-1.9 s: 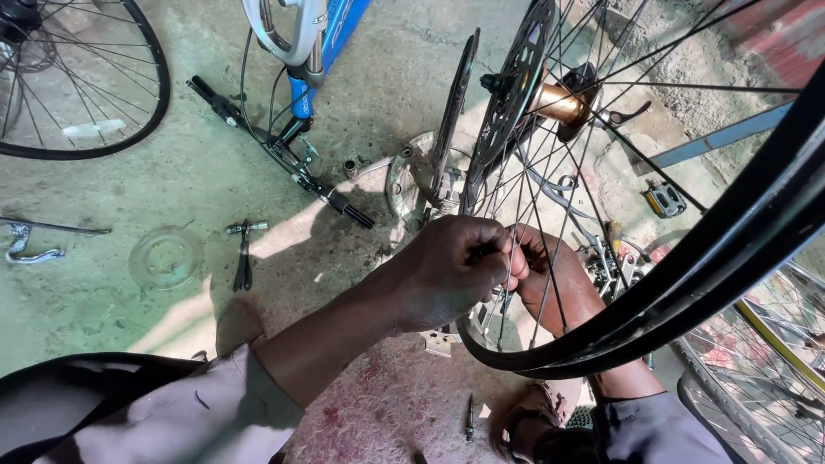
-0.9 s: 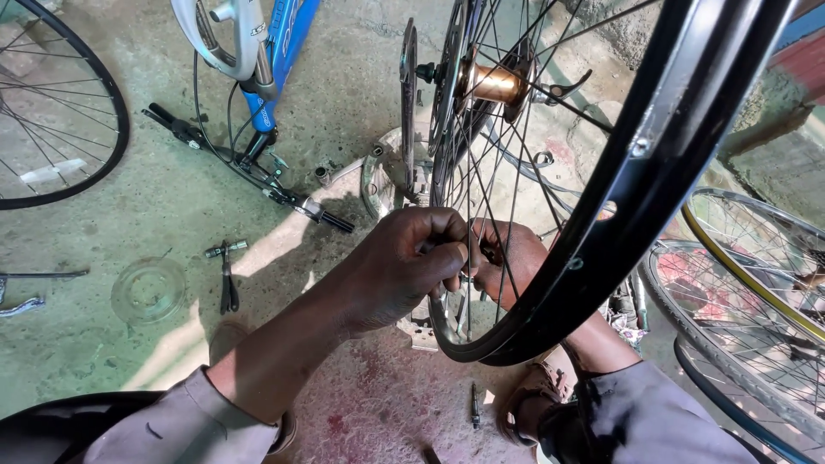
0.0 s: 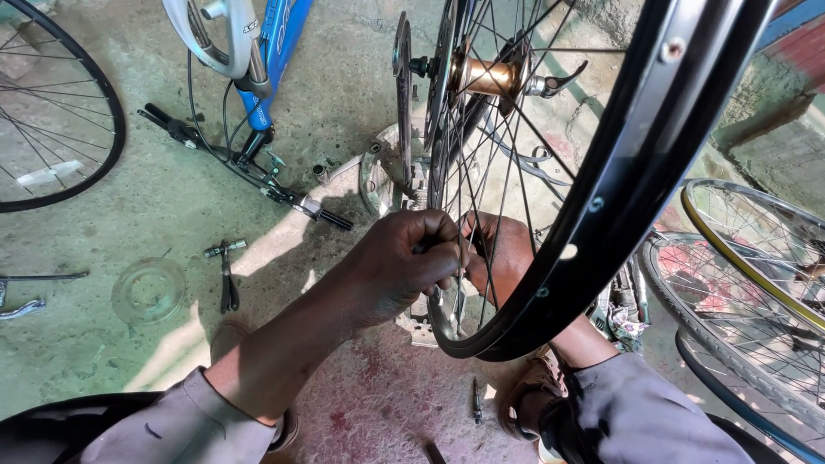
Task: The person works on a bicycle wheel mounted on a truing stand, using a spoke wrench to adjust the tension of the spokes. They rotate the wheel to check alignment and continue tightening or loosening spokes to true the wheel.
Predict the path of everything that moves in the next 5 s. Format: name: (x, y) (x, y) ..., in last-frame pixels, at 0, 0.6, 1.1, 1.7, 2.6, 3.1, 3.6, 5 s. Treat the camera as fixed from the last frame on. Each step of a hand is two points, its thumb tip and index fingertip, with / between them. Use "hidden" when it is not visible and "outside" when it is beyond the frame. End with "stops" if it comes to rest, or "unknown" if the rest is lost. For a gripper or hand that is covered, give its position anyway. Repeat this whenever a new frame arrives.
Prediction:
round metal spoke wrench: (460, 272) (509, 265) (481, 268) (495, 264) (516, 257) hidden hidden hidden
left hand: (449, 257)/(456, 265) (418, 229)/(421, 239) (420, 243)/(427, 244) (429, 218)/(433, 216) (402, 177)/(417, 193) (413, 183)/(427, 199) (421, 205)/(422, 213) (434, 205)/(441, 215)
right hand: (466, 242)/(458, 252) (530, 240)/(524, 258) (472, 239)/(468, 242) (501, 200)/(490, 234) (498, 224)/(500, 236) (499, 248)/(508, 237) (511, 230)/(515, 224) (497, 244)/(502, 238)

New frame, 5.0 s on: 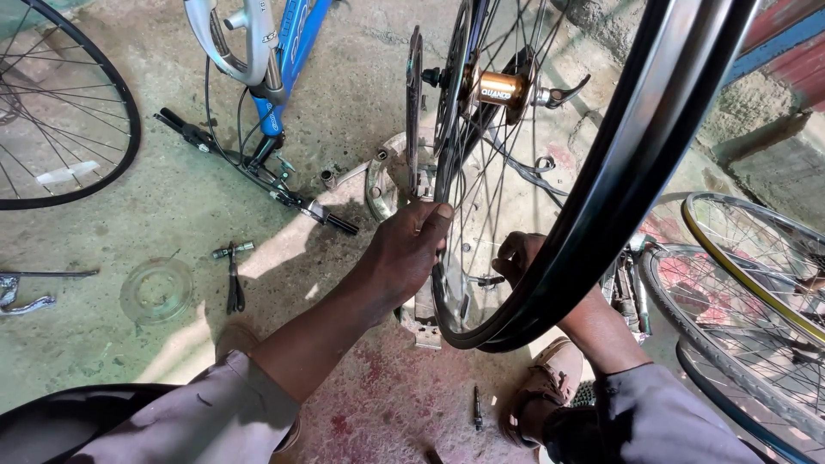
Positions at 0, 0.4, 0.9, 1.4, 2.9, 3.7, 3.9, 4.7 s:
left hand: (443, 209)/(449, 220) (410, 158)/(452, 196) (429, 182)/(452, 205) (429, 187)/(448, 212) (453, 221)/(446, 226) (432, 231)/(441, 228) (427, 229)/(437, 226) (469, 215)/(466, 227)

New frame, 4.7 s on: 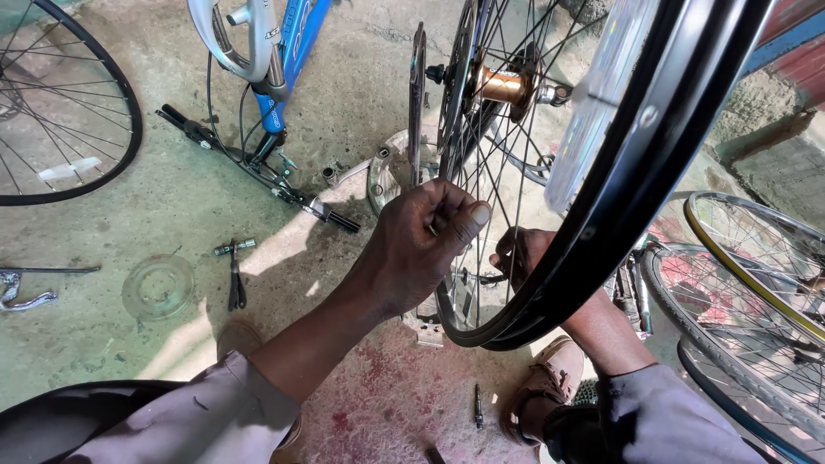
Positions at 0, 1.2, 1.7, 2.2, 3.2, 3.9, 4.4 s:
left hand: (473, 208)/(469, 222) (440, 213)/(445, 218) (436, 200)/(452, 228) (449, 214)/(441, 221) (447, 234)/(451, 246) (476, 211)/(469, 256) (478, 195)/(485, 237)
right hand: (489, 247)/(492, 246) (491, 247)/(493, 246) (490, 248)/(493, 248) (491, 245)/(494, 245) (489, 241)/(491, 239) (497, 238)/(494, 233) (504, 230)/(503, 229)

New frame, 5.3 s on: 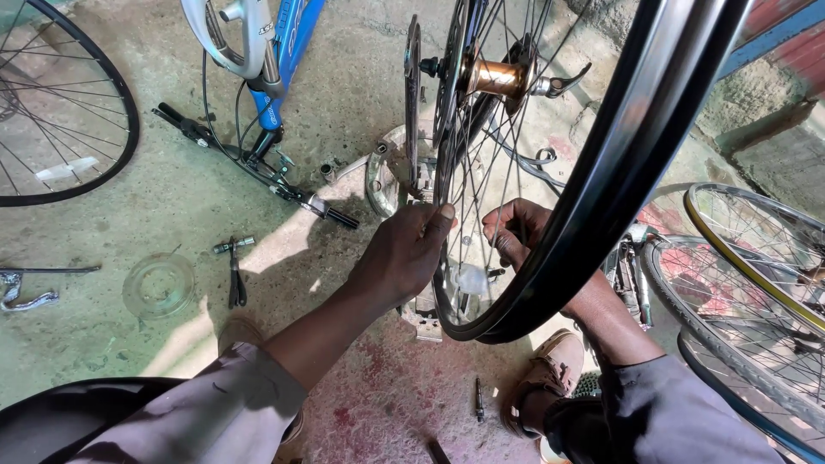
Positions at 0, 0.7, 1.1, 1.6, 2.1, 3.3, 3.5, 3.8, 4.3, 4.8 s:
round metal spoke wrench: (496, 237) (500, 239) (495, 242) (469, 258) (456, 260) (455, 267) stops
left hand: (443, 204)/(444, 238) (431, 209)/(436, 222) (432, 215)/(443, 224) (437, 233)/(445, 225) (438, 243)/(449, 245) (433, 243)/(440, 246) (436, 245)/(443, 249) (440, 248)/(445, 255) (431, 239)/(454, 241) (436, 244)/(455, 240)
right hand: (484, 228)/(491, 235) (485, 241)/(491, 235) (482, 253)/(487, 236) (463, 261)/(467, 241) (464, 259)/(455, 243) (457, 265)/(451, 248) (466, 264)/(456, 254) (479, 254)/(458, 257) (487, 252)/(462, 253) (457, 274)/(456, 255)

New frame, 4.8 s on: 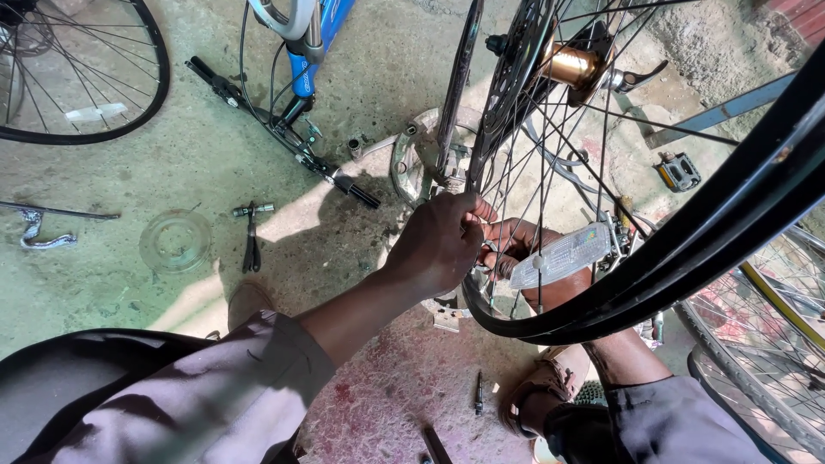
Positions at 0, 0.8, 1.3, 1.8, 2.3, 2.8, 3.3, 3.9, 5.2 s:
black bicycle wheel with gold hub: (571, 64) (572, 66) (567, 65) (564, 59) (559, 55) (565, 59) (564, 56) (602, 59) (587, 43)
round metal spoke wrench: (486, 255) (486, 258) (478, 248) (474, 245) (476, 247) (485, 234) (517, 215) (564, 195) hidden
left hand: (471, 228)/(490, 226) (468, 224)/(482, 230) (476, 248)/(475, 254) (479, 257)/(473, 253) (486, 252)/(465, 249) (479, 240)/(475, 228) (488, 202)/(488, 178) (489, 159)/(520, 171) (475, 196)/(479, 196)
right hand: (486, 262)/(486, 242) (494, 259)/(488, 246) (494, 265)/(489, 243) (508, 240)/(510, 227) (508, 233)/(508, 225) (514, 221)/(517, 210) (529, 209)/(533, 198) (586, 200)/(579, 177) (580, 205)/(570, 209)

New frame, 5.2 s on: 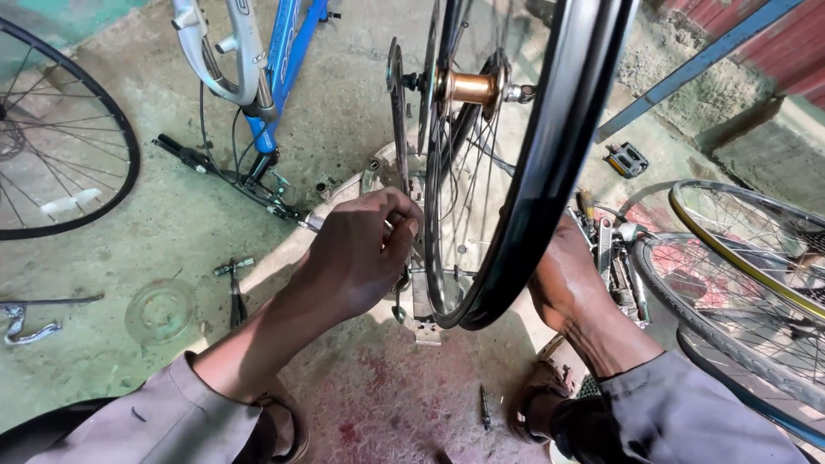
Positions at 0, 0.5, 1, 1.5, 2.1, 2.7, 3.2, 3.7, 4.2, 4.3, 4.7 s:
left hand: (409, 224)/(416, 223) (401, 222)/(406, 215) (405, 221)/(410, 220) (418, 224)/(420, 224) (421, 225)/(421, 225) (422, 227)/(422, 224) (423, 230)/(422, 223) (426, 222)/(419, 214) (421, 216)/(418, 211) stops
right hand: (510, 216)/(503, 221) (524, 191)/(518, 202) (510, 195)/(506, 206) (495, 193)/(492, 205) (491, 245)/(495, 235) (498, 233)/(499, 225) stops

